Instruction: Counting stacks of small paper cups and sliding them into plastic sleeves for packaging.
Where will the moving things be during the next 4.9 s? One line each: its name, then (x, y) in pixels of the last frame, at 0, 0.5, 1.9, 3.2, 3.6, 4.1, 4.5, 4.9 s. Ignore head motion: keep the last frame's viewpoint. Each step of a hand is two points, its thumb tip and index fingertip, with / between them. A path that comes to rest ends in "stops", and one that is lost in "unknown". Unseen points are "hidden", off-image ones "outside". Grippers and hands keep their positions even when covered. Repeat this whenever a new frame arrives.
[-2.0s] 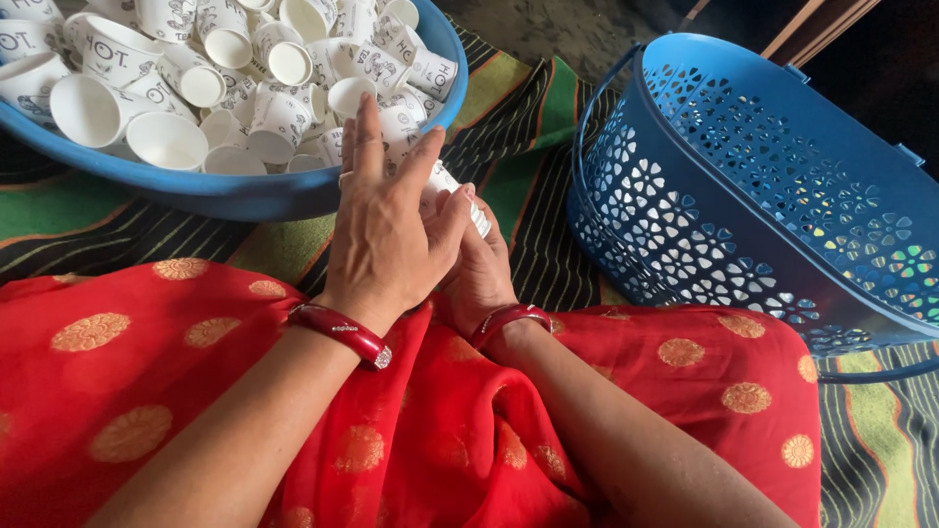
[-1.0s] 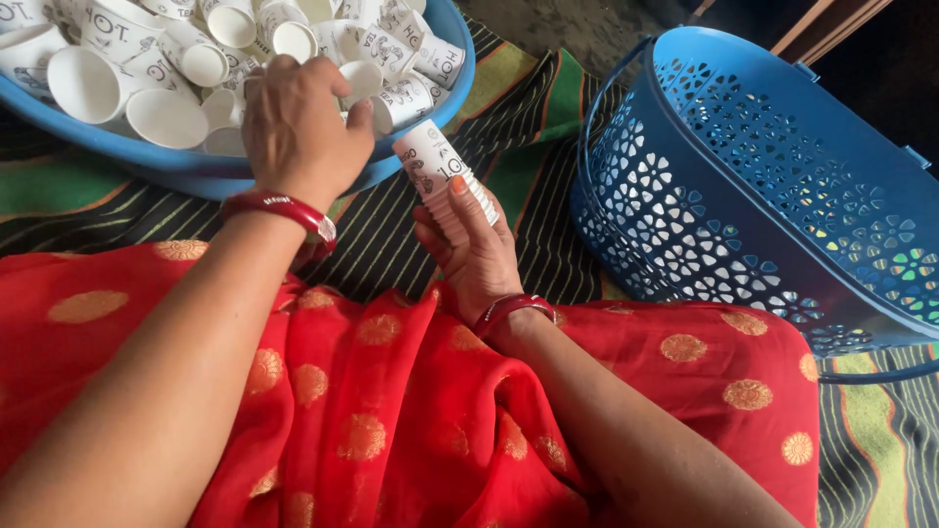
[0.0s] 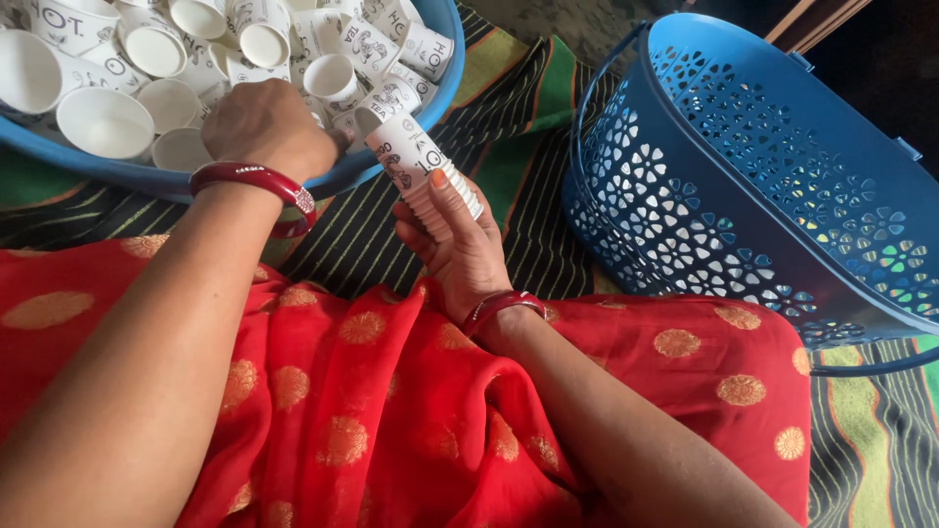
stack of nested paper cups: (424, 177) (423, 179) (424, 180) (417, 182) (416, 183) (409, 182) (415, 184) (427, 202)
white printed paper cup: hidden hidden hidden (259, 86) (264, 36) (335, 57) (367, 80) (401, 145)
left hand: (350, 140)/(291, 118) (306, 57)/(258, 45) (307, 89)/(276, 91) (237, 108)/(231, 63) (300, 78)/(237, 54) (375, 75)/(310, 35) (402, 93)/(365, 56) (430, 129)/(384, 149)
right hand: (443, 178)/(433, 170) (440, 181)/(434, 172) (433, 187)/(431, 165) (428, 189)/(425, 166) (456, 180)/(425, 174) (450, 182)/(424, 172) (458, 179)/(427, 169) (450, 184)/(423, 161)

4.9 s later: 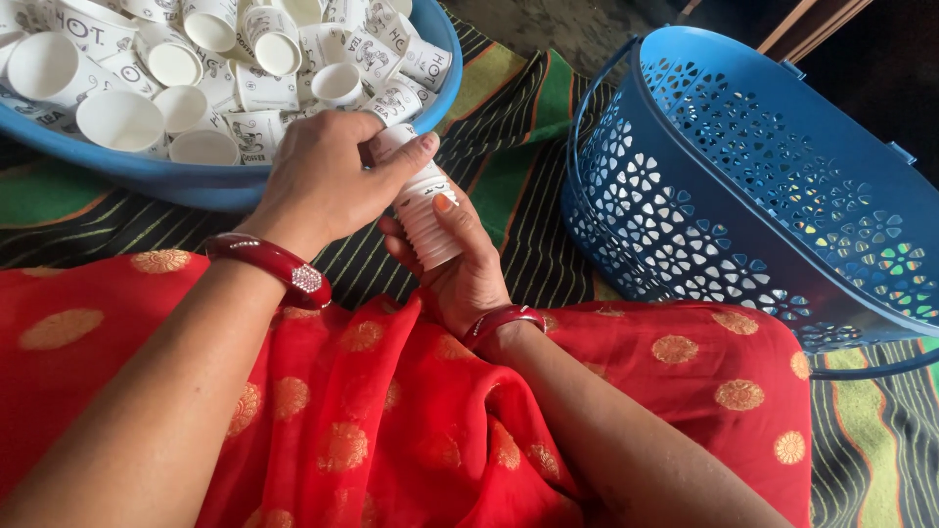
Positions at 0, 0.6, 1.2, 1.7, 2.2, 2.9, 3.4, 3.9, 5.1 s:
stack of nested paper cups: (425, 213) (404, 199) (403, 200) (402, 201) (401, 201) (412, 211) (409, 212) (399, 199) (396, 199)
white printed paper cup: hidden hidden hidden hidden (267, 62) (374, 145) (383, 152) hidden hidden
left hand: (428, 142)/(382, 162) (271, 148)/(233, 142) (251, 151)/(249, 133) (240, 134)/(261, 108) (311, 89)/(254, 54) (411, 130)/(376, 143) (398, 115)/(354, 136) (230, 122)/(160, 82) (255, 79)/(198, 31)
right hand: (447, 196)/(421, 173) (432, 199)/(406, 171) (431, 199)/(404, 171) (431, 200)/(407, 172) (429, 201)/(409, 172) (432, 201)/(404, 173) (430, 204)/(402, 179) (427, 203)/(402, 177) (422, 204)/(403, 175)

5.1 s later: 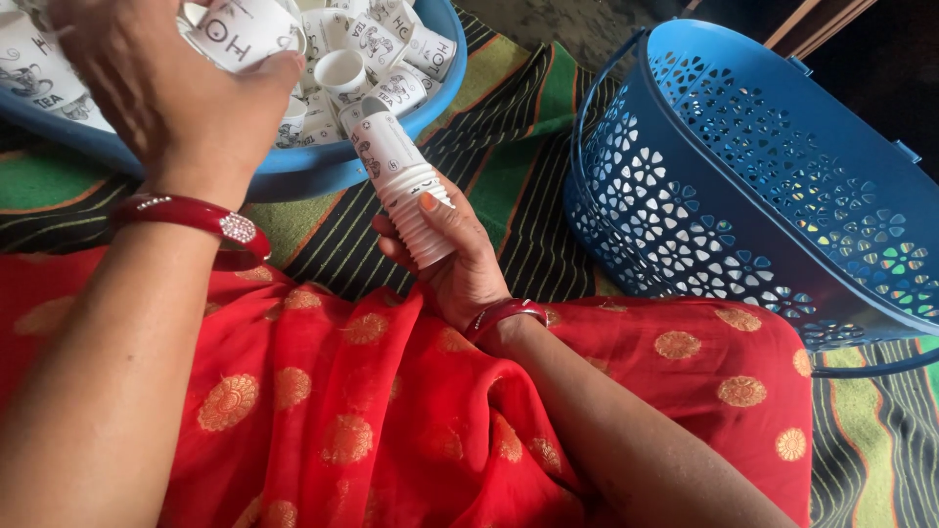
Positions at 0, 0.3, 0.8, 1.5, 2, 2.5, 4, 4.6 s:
stack of nested paper cups: (405, 191) (406, 190) (412, 197) (415, 202) (423, 204) (404, 181) (400, 186) (398, 186)
white printed paper cup: (245, 32) (300, 41) (363, 83) (372, 105) (390, 133) hidden hidden hidden
white printed paper cup: hidden hidden hidden hidden hidden hidden (209, 68) (182, 12)
left hand: (264, 65)/(208, 14) (340, 52)/(270, 1) (399, 92)/(341, 48) (409, 101)/(362, 84) (432, 129)/(369, 148) (358, 79)/(315, 104) (183, 92)/(177, 53) (213, 50)/outside

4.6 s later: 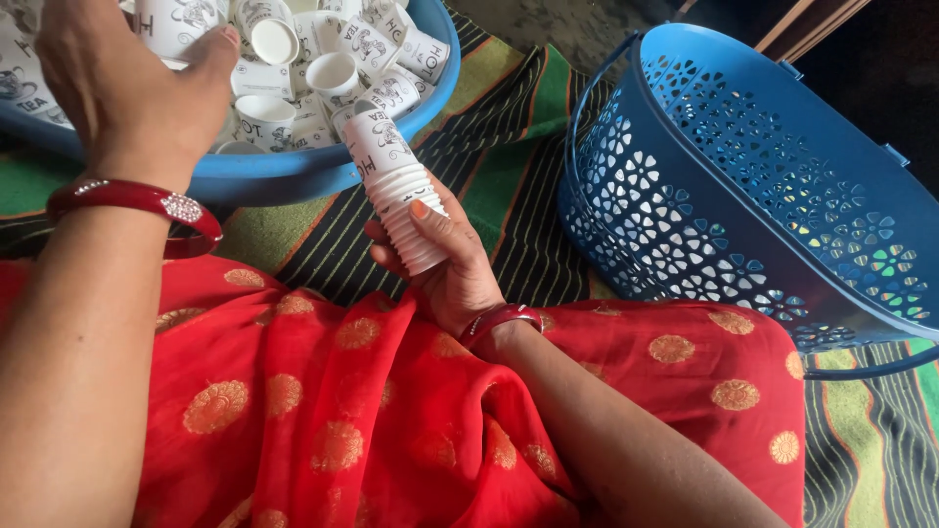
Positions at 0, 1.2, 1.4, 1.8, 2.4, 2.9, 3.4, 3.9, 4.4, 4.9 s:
stack of nested paper cups: (395, 194) (414, 185) (407, 187) (422, 243) (415, 257) (411, 260) (413, 259) (412, 259) (413, 259) (416, 266)
white printed paper cup: (179, 21) (373, 83) (376, 115) (429, 212) hidden hidden hidden hidden hidden hidden
white printed paper cup: hidden hidden hidden hidden hidden hidden hidden (243, 50) (432, 150) (438, 203)
left hand: (210, 57)/(143, 6) (403, 108)/(353, 48) (407, 143)/(369, 78) (443, 226)/(422, 180) (400, 167)/(373, 163) (248, 143)/(195, 117) (227, 136)/(191, 112) (222, 92)/(207, 43) (450, 179)/(425, 119) (452, 224)/(442, 176)
right hand: (423, 204)/(404, 167) (414, 201)/(420, 154) (387, 225)/(407, 180) (390, 280)/(407, 224) (387, 255)/(409, 206) (381, 266)/(400, 216) (381, 267)/(402, 217) (382, 269)/(406, 222) (383, 275)/(407, 229) (390, 263)/(403, 236)

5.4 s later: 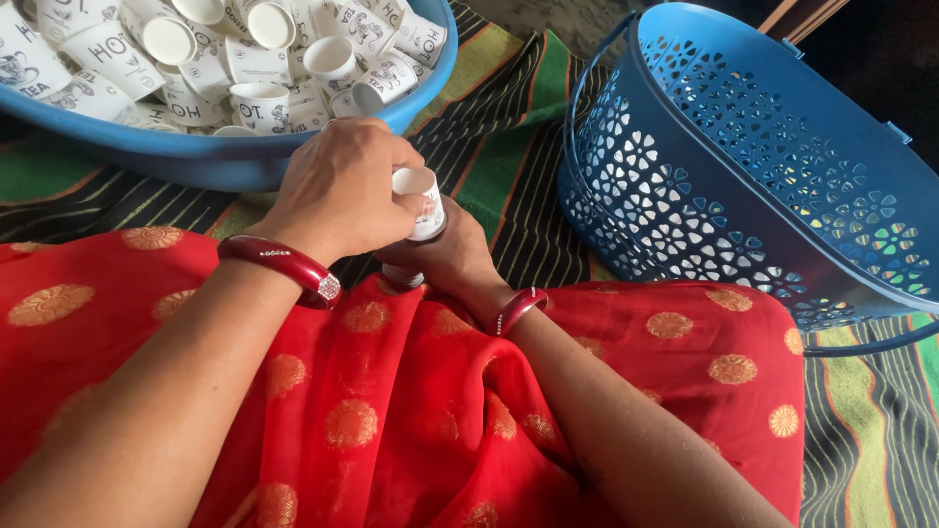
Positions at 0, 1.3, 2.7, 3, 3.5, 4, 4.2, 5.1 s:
white printed paper cup: hidden hidden hidden hidden (245, 70) (240, 80) (247, 36) (417, 197)
left hand: (419, 200)/(414, 171) (298, 145)/(267, 150) (258, 142)/(250, 102) (257, 140)/(259, 99) (253, 132)/(257, 67) (210, 92)/(202, 48) (266, 63)/(212, 17) (437, 230)/(427, 178)

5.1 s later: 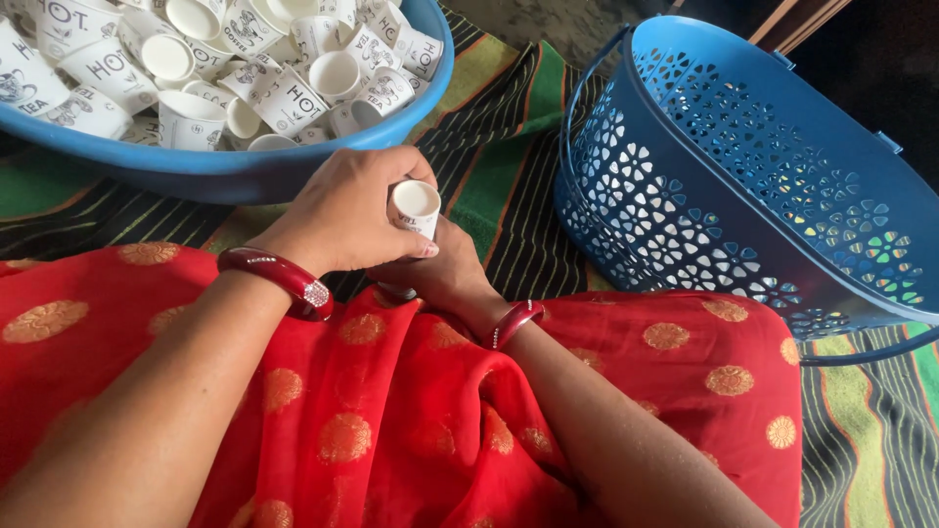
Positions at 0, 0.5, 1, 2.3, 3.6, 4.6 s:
white printed paper cup: hidden hidden hidden (250, 108) (409, 200) (406, 224)
left hand: (434, 242)/(423, 191) (437, 221)/(415, 181) (348, 133)/(290, 159) (256, 130)/(251, 69) (424, 222)/(431, 174) (414, 232)/(421, 204)

